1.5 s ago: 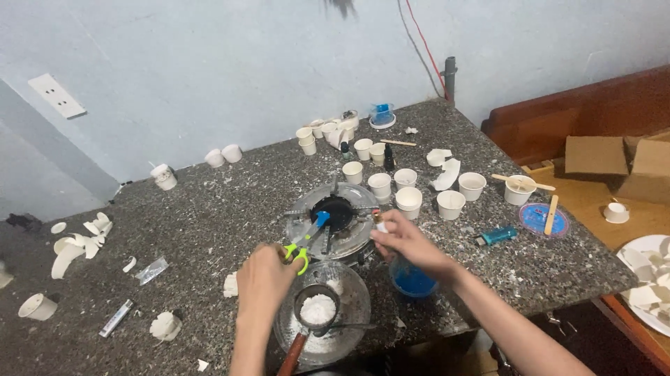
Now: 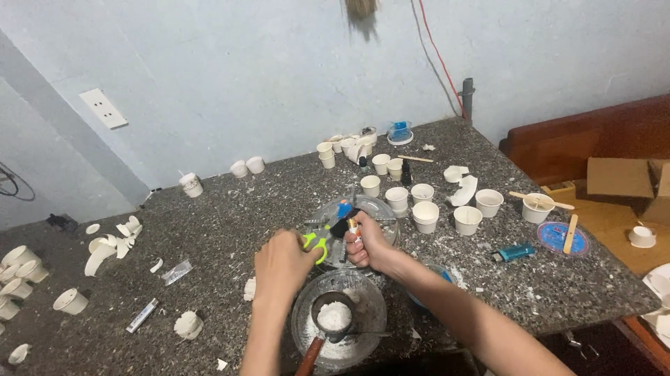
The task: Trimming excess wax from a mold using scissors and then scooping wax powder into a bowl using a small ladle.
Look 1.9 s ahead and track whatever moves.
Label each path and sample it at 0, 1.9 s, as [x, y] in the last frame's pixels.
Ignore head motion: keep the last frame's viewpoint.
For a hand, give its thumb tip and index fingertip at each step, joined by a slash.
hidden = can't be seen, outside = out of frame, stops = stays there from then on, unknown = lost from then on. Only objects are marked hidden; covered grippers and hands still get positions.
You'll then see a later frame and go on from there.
green-handled scissors: [317, 242] [238, 343]
white and orange lighter: [354, 230] [443, 342]
blue chunk of fuel gel: [344, 210] [345, 235]
left hand: [320, 255]/[305, 255] [248, 358]/[232, 364]
right hand: [352, 215]/[356, 235] [448, 346]/[442, 346]

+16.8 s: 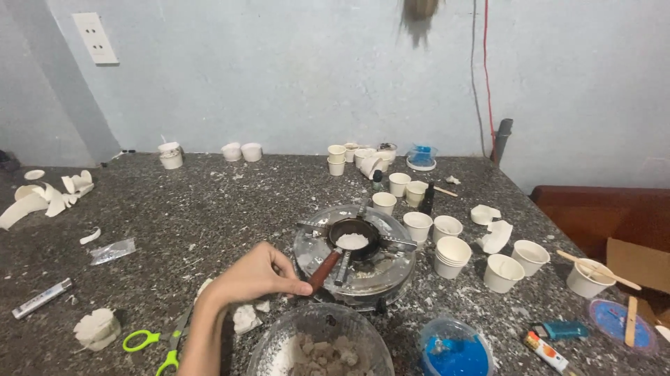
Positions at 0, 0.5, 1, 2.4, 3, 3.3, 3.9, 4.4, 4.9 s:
small metal spoon: hidden hidden hidden outside [338, 329] [373, 219] [364, 240] stops
left hand: [310, 292]/[295, 297] [308, 296]/[294, 295] [309, 293]/[295, 297] [311, 297]/[296, 302] [309, 296]/[294, 300] [312, 300]/[299, 296] [308, 299]/[300, 290] [311, 300]/[306, 290] [310, 302]/[306, 292]

